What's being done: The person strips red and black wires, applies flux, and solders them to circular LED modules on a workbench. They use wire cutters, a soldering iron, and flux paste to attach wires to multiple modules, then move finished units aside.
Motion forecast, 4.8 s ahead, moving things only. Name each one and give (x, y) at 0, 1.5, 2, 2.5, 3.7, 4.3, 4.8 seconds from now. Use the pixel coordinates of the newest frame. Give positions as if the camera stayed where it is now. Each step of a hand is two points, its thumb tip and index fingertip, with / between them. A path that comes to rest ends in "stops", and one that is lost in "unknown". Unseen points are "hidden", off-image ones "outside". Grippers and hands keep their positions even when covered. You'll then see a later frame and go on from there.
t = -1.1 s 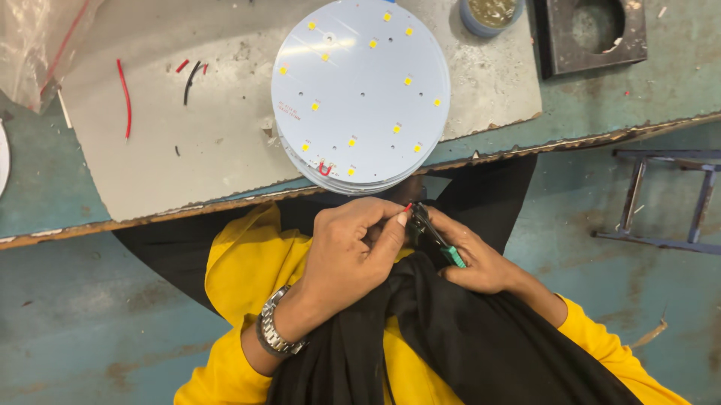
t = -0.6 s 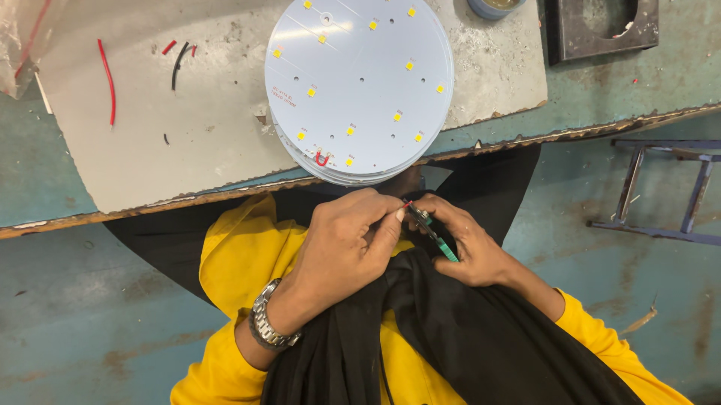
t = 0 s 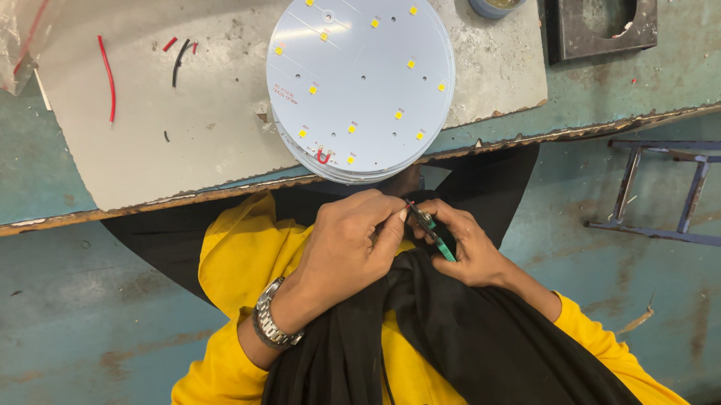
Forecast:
short red wire: (406, 207) (372, 228) (377, 222) (411, 229) (400, 226) (397, 223) (397, 220)
round blue tub of flux paste: (496, 6) (496, 6) (496, 6) (496, 6) (449, 212) stops
left hand: (401, 216)/(403, 209) (364, 236)/(366, 227) (369, 227)/(367, 221) (403, 235)/(399, 231) (409, 226)/(395, 230) (405, 222)/(391, 228) (401, 219)/(389, 224)
right hand: (437, 257)/(410, 215) (500, 40)/outside unknown

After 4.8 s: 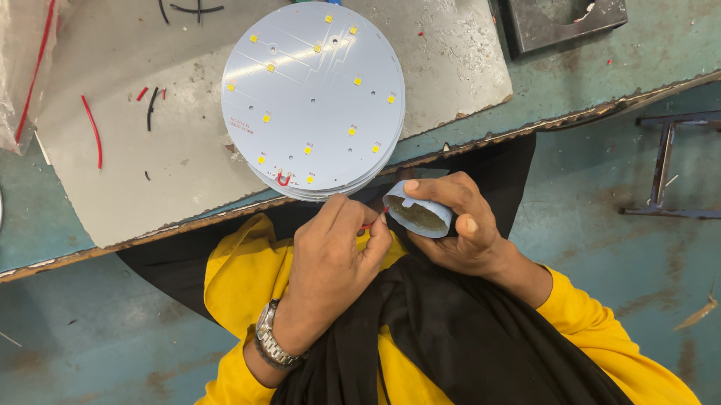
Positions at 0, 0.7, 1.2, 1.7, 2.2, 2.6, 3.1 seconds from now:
short red wire: (375, 222) (380, 215) (378, 217) (375, 222) (374, 220) (383, 219) (399, 218)
round blue tub of flux paste: (418, 210) (427, 196) (434, 197) (425, 205) (424, 205) (429, 198) (434, 195)
left hand: (380, 221)/(367, 227) (384, 218)/(373, 217) (384, 217)/(376, 214) (386, 220)/(372, 223) (384, 218)/(370, 223) (388, 221)/(380, 221) (393, 227)/(385, 227)
right hand: (396, 208)/(467, 220) (410, 212)/(492, 175) (418, 220)/(510, 161) (407, 210)/(482, 197) (406, 211)/(486, 196) (411, 212)/(495, 181) (416, 210)/(505, 177)

